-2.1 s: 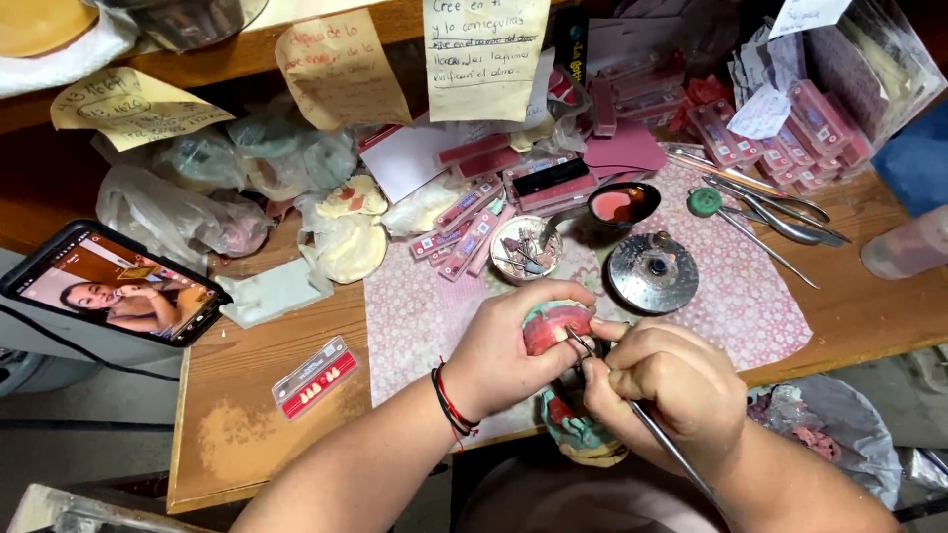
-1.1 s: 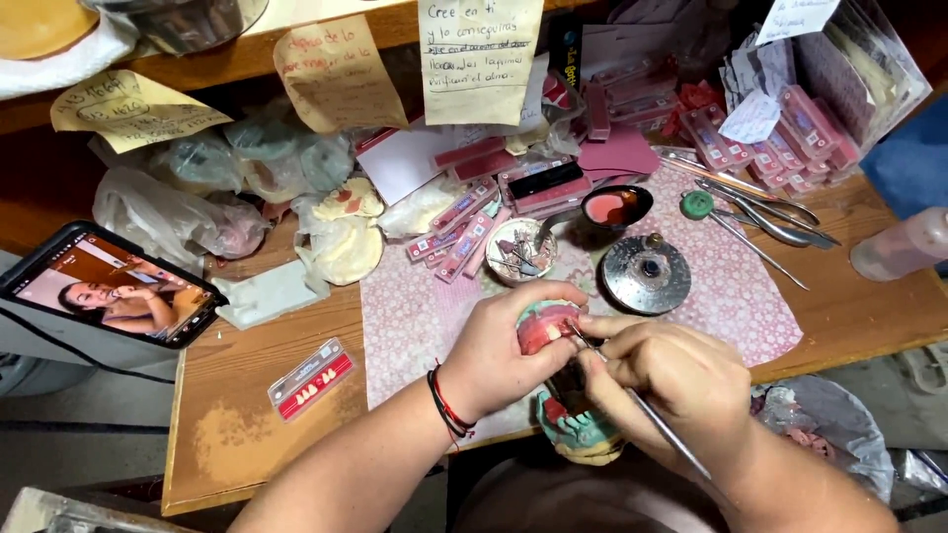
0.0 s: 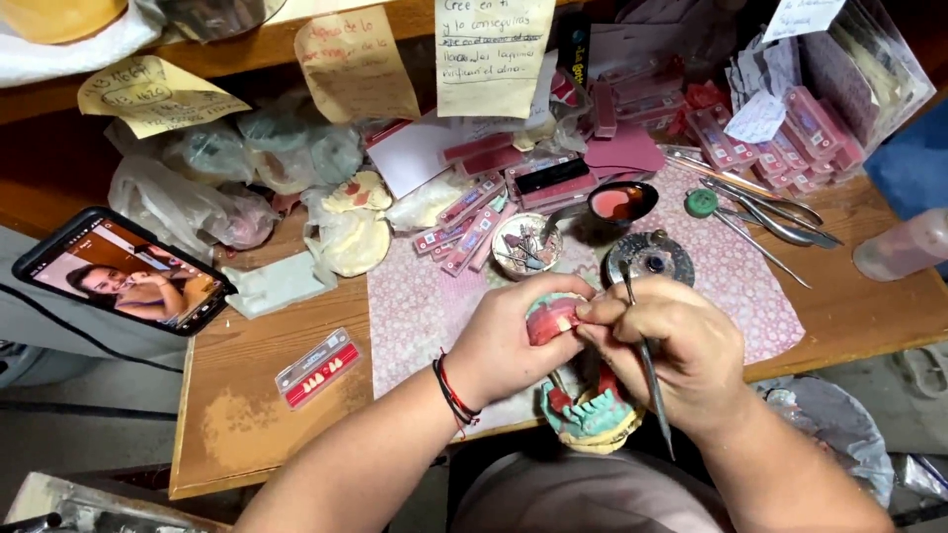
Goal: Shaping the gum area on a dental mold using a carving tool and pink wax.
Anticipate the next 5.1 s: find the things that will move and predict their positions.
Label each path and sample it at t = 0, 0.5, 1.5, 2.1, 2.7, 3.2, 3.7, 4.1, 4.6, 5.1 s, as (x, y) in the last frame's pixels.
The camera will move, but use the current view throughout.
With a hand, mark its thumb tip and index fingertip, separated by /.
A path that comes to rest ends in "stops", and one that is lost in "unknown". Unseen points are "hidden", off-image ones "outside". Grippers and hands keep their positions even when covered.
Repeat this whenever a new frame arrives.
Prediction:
dental mold on hinged articulator: (579, 372) (575, 372) (538, 360) (535, 361) stops
metal wax carving tool: (646, 358) (797, 297) (792, 205) (795, 222) (758, 197) (740, 293) (709, 287) (709, 287) (709, 287) hidden
red and clear denture teeth case: (317, 369) (317, 369) (317, 369) (317, 369) (317, 369) (317, 369) (317, 369) (325, 365) (321, 382) (317, 400)
left hand: (580, 337)/(590, 296) (585, 337)/(589, 297) (551, 341)/(563, 281) (549, 344)/(554, 285) (546, 345)/(548, 285) (496, 371)/(467, 266) (301, 371)/(305, 362) (322, 374)/(325, 381) (326, 357)/(330, 366) (298, 405)/(288, 409)
right hand: (582, 335)/(621, 336) (711, 251)/(768, 263) (729, 201)/(720, 192) (771, 201)/(727, 209) (740, 177)/(715, 192) (755, 291)/(741, 269) (691, 491)/(657, 476) (341, 482)/(354, 422) (333, 465)/(341, 389) (330, 464)/(324, 415)

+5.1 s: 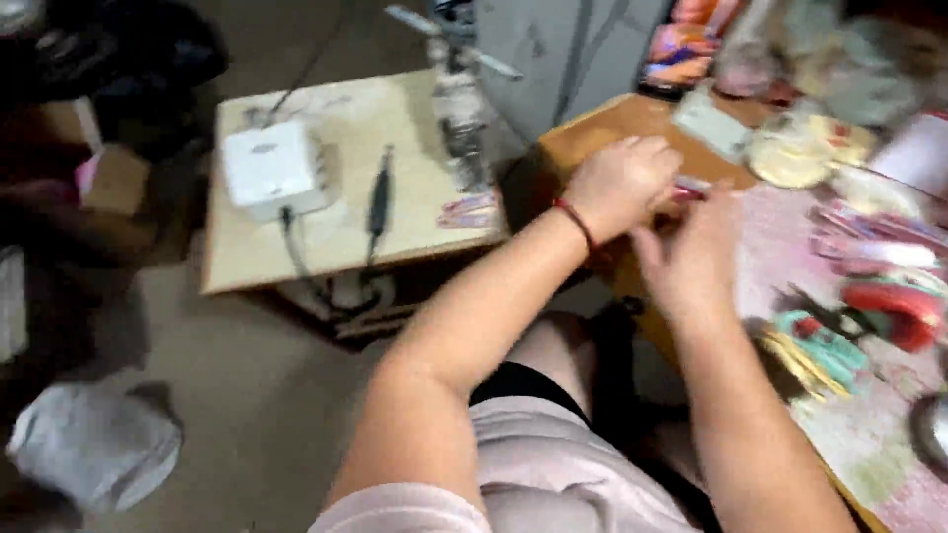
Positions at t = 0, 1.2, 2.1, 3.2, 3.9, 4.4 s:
dark rotary grinder handpiece: (379, 200) (383, 194) (381, 243) (354, 272) (357, 274) (365, 275)
small artificial tooth: hidden hidden (332, 258) (301, 263) (305, 259) (313, 261)
left hand: (668, 181)/(662, 177) (334, 185)/(342, 187) (318, 259)/(318, 244) (301, 263)/(297, 260) (306, 260)/(302, 254) (314, 263)/(308, 259)
right hand: (633, 226)/(676, 202) (378, 196)/(375, 179) (345, 268)/(347, 262) (312, 284)/(350, 284) (323, 274)/(352, 286) (326, 282)/(361, 281)

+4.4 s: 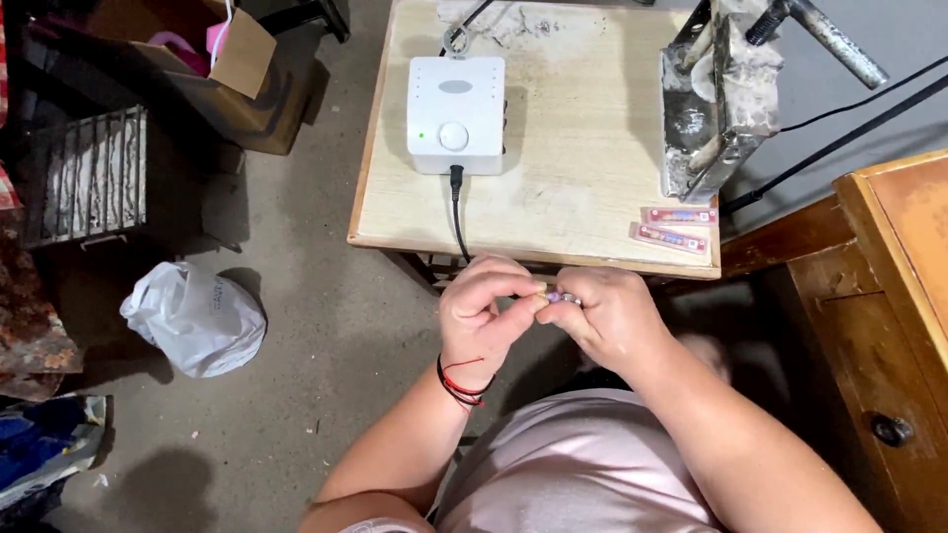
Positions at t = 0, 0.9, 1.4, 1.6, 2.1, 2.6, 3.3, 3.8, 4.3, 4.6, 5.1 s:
dark rotary grinder handpiece: (572, 302) (567, 302) (568, 300) (572, 299) (605, 294) (607, 297) (601, 268) (560, 189) (558, 167) (552, 177) (552, 177)
small artificial tooth: (544, 293) (543, 295) (543, 295) (543, 292) (557, 301) (559, 307) hidden hidden hidden hidden hidden
left hand: (544, 295)/(539, 289) (545, 297)/(544, 289) (542, 291)/(540, 286) (542, 289)/(540, 283) (549, 303)/(559, 298) (548, 316)/(557, 310) (530, 258)/(520, 268) (508, 172)/(518, 169) (529, 178)/(527, 160) (802, 409)/(785, 383) outside
right hand: (535, 309)/(562, 307) (536, 305)/(555, 319) (538, 296)/(558, 313) (544, 292)/(560, 308) (565, 311)/(562, 310) (568, 316)/(569, 321) (574, 270)/(570, 269) (560, 161)/(580, 142) (563, 154)/(575, 144) (591, 252)/(598, 230) outside

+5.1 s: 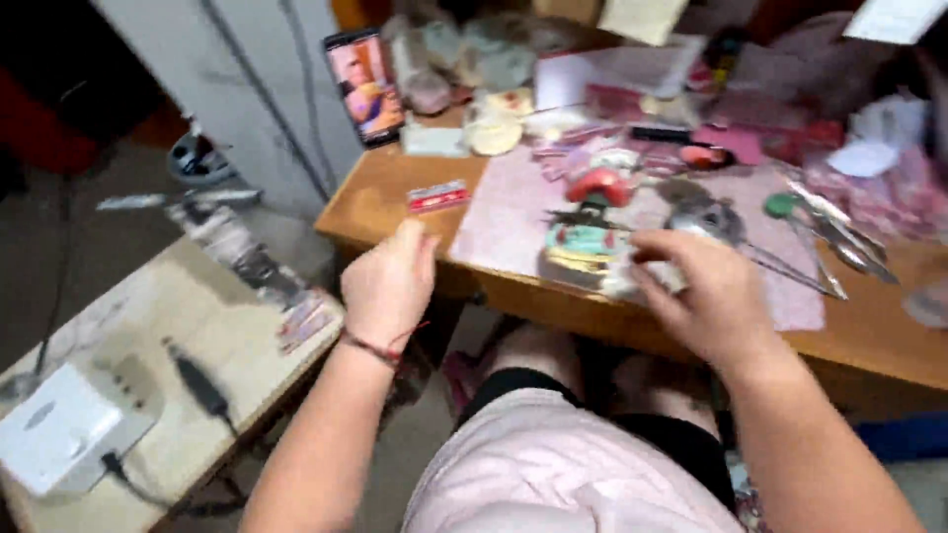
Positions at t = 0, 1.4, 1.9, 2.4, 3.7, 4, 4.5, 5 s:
dental mold on hinged articulator: (587, 227) (585, 229) (610, 248) (632, 260) (626, 259) (623, 261) (615, 259) (614, 257)
metal wax carving tool: (782, 268) (780, 226) (770, 224) (775, 224) (770, 223) (740, 215) (638, 205) (637, 199)
left hand: (432, 243)/(418, 249) (606, 216)/(628, 176) (623, 204)/(628, 177) (637, 210)/(638, 186) (624, 215)/(622, 188) stops
right hand: (631, 272)/(631, 246) (782, 243)/(763, 240) (777, 241)/(760, 240) (784, 243)/(766, 243) (785, 241)/(767, 241) (748, 242)/(730, 241) (643, 260)/(628, 236) (642, 252)/(623, 232)

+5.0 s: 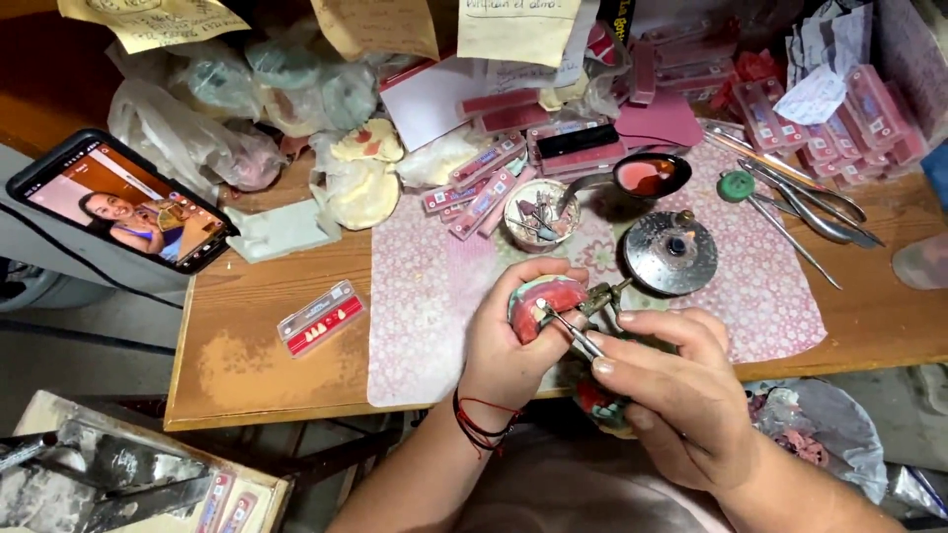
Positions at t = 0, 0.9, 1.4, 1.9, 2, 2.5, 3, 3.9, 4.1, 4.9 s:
metal wax carving tool: (622, 373) (674, 351) (771, 277) (772, 286) (772, 285) (774, 284) (646, 387) (648, 390) (649, 390) (782, 207)
right hand: (640, 410)/(600, 371) (696, 383)/(649, 339) (769, 272)/(749, 265) (769, 277)/(751, 271) (769, 278)/(752, 272) (770, 278)/(753, 272) (667, 413)/(622, 379) (653, 413)/(611, 375) (653, 415)/(610, 376) (765, 187)/(750, 189)

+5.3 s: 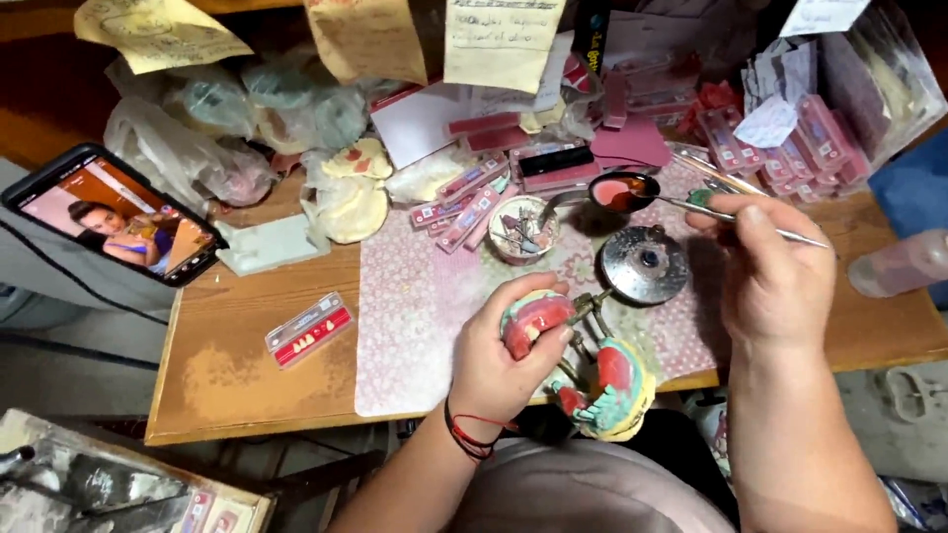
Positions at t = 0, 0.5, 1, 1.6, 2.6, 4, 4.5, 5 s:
dental mold on hinged articulator: (579, 363) (573, 360) (571, 362) (572, 361) (575, 360) (299, 414) (321, 400) (329, 407)
metal wax carving tool: (738, 221) (632, 366) (613, 392) (624, 394) (745, 226) (693, 329) stops
left hand: (564, 331)/(554, 284) (561, 334)/(557, 290) (553, 338)/(555, 286) (556, 336)/(556, 286) (560, 331)/(549, 283) (264, 387)/(228, 343) (297, 372)/(264, 326) (310, 376)/(277, 333)
right hand: (738, 210)/(722, 203) (645, 370)/(616, 350) (622, 398)/(592, 376) (628, 400)/(602, 378) (737, 219)/(723, 215) (411, 289)/(406, 282) (398, 302)/(400, 290) (411, 305)/(407, 298)

